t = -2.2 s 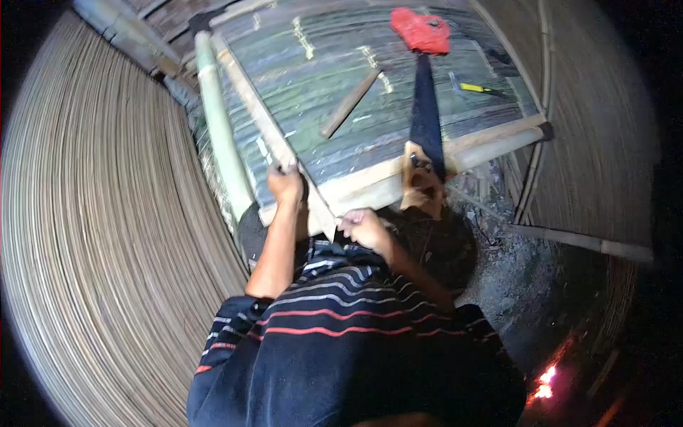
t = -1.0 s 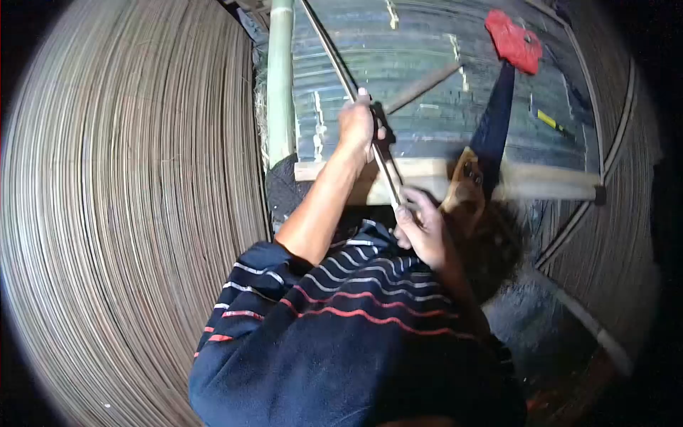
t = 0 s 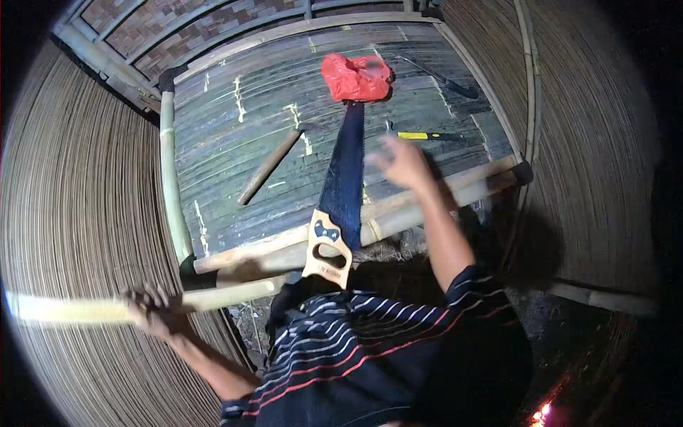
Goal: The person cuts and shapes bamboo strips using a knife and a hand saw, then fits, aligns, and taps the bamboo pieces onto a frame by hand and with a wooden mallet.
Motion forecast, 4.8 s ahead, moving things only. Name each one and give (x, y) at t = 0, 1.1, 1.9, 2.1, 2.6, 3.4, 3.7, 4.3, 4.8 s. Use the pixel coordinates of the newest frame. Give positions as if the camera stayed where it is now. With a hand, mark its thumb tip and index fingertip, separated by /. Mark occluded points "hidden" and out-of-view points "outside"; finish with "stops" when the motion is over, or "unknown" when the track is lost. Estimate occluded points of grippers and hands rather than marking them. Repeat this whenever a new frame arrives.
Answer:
flat pale bamboo strip: (133, 310) (139, 356) outside outside outside (290, 367) (294, 360) (295, 359) (298, 356)
dark-handled machete: (440, 78) (453, 89) (307, 167) (237, 251) (267, 345) (289, 323) (285, 325) (291, 321) (292, 319)
left hand: (123, 297)/(124, 288) (126, 350)/(134, 337) outside outside outside (284, 357)/(287, 350) (288, 357)/(291, 349) stops
right hand: (367, 158)/(381, 140) (465, 107)/(471, 94) (355, 202)/(369, 185) (326, 276)/(327, 265) (329, 335)/(331, 324) (307, 318)/(309, 312) (302, 320)/(305, 316) (316, 313)/(311, 309) (316, 310)/(310, 308)

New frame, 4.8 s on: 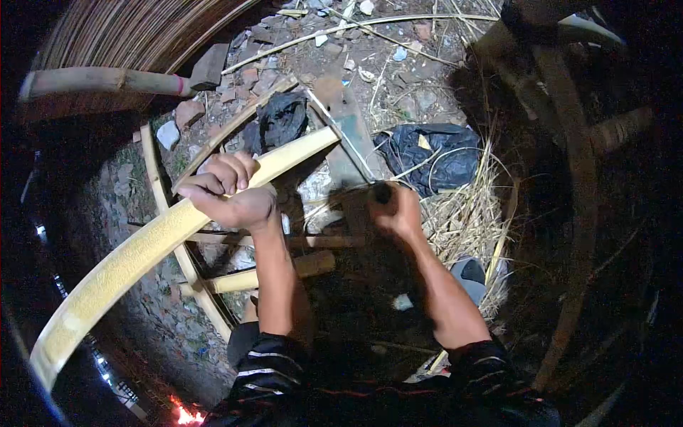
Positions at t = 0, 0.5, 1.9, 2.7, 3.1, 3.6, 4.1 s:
flat pale bamboo strip: (187, 217) (190, 219) (192, 226) (195, 226) (193, 232) (194, 235) (195, 237)
dark-handled machete: (348, 146) (310, 154) (357, 151) (298, 177) (317, 154) (312, 179) (321, 182)
left hand: (177, 192)/(216, 191) (176, 200)/(212, 201) (178, 208)/(211, 207) (182, 202)/(215, 207) (182, 209)/(214, 212) (182, 211)/(214, 214) (184, 217)/(218, 217)
right hand: (375, 212)/(377, 192) (364, 205)/(369, 192) (387, 204)/(393, 188) (345, 223)/(355, 197) (365, 204)/(364, 195) (361, 207)/(366, 199) (386, 205)/(385, 192)

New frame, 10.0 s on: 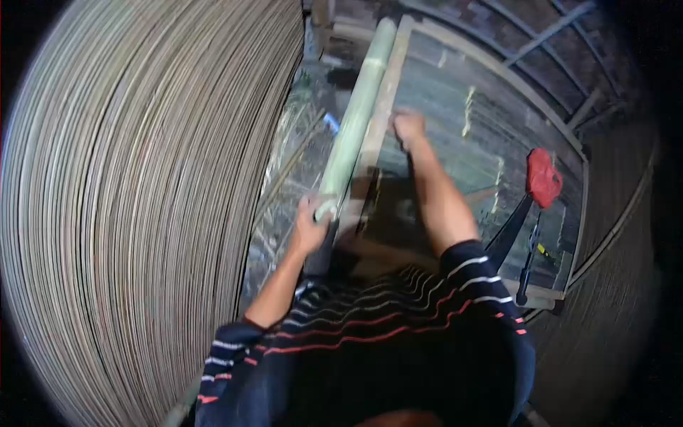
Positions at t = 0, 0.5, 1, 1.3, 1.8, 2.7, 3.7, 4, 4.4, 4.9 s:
flat pale bamboo strip: (380, 120) (373, 134) (371, 136) (373, 126) (376, 124) (369, 139) (368, 147) stops
left hand: (330, 211)/(330, 196) (341, 215)/(321, 186) (343, 220)/(319, 185) (343, 221)/(319, 182) (346, 222)/(319, 179) (355, 207)/(325, 178) stops
right hand: (395, 118)/(391, 108) (383, 110)/(384, 110) (388, 115)/(384, 111) (383, 111)/(388, 103) (381, 113)/(389, 106) (377, 112)/(387, 108) (351, 154)/(382, 124) stops

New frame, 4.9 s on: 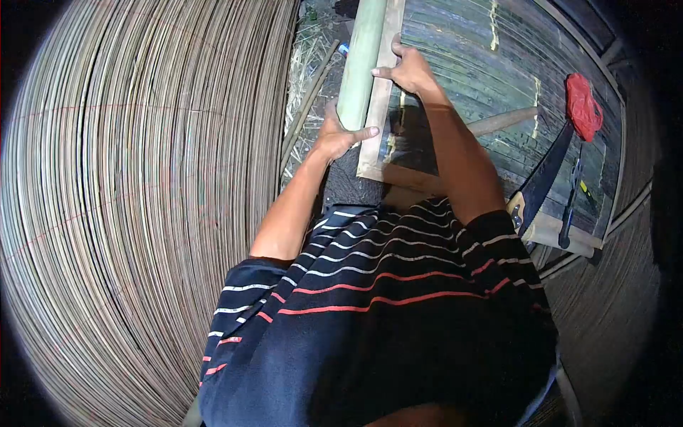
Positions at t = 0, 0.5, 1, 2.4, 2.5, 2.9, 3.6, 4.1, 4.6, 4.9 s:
flat pale bamboo strip: (385, 64) (385, 64) (385, 65) (384, 60) (385, 58) (383, 56) (389, 59) (389, 43) (392, 40) (386, 33)
left hand: (379, 132)/(344, 100) (379, 131)/(344, 94) (378, 133)/(341, 102) (375, 131)/(340, 106) (375, 133)/(338, 105) (375, 134)/(336, 104) (378, 132)/(337, 103) (373, 127)/(346, 104) (372, 139)/(359, 106) (376, 134)/(342, 101)
right hand: (372, 73)/(395, 41) (373, 73)/(394, 41) (370, 78)/(395, 52) (385, 171)/(384, 164) (384, 171)/(383, 166) (383, 172)/(382, 166) (389, 180)/(391, 174) (357, 169)/(375, 168) (361, 166)/(380, 169) (354, 164)/(377, 165)

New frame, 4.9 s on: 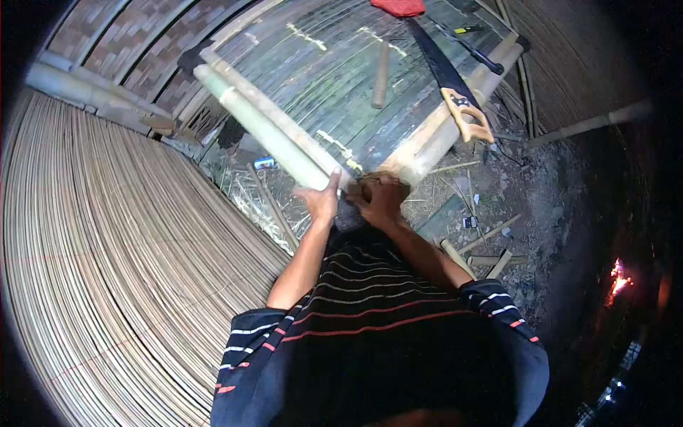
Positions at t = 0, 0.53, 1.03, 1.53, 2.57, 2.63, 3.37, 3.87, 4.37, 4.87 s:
flat pale bamboo strip: (272, 115) (288, 123) (291, 125) (283, 124) (271, 115) (271, 114) (284, 124) stops
wooden-handled hammer: (381, 73) (381, 73) (381, 73) (381, 73) (397, 88) (406, 97) (455, 199) (416, 210) (410, 195) (410, 191)
left hand: (339, 171)/(299, 181) (341, 171)/(299, 180) (338, 170)/(301, 182) (334, 171)/(300, 181) (336, 175)/(315, 176) (336, 172)/(315, 176) (339, 172)/(300, 184) (338, 171)/(300, 182) (340, 172)/(292, 187) (339, 172)/(292, 188)
right hand: (351, 201)/(362, 186) (379, 200)/(382, 179) (384, 198)/(386, 183) (394, 182)/(400, 169) (400, 98)/(421, 86) (413, 110)/(430, 96) (487, 178)/(490, 180) (430, 181)/(436, 188) (424, 157)/(423, 173) (428, 152)/(426, 171)

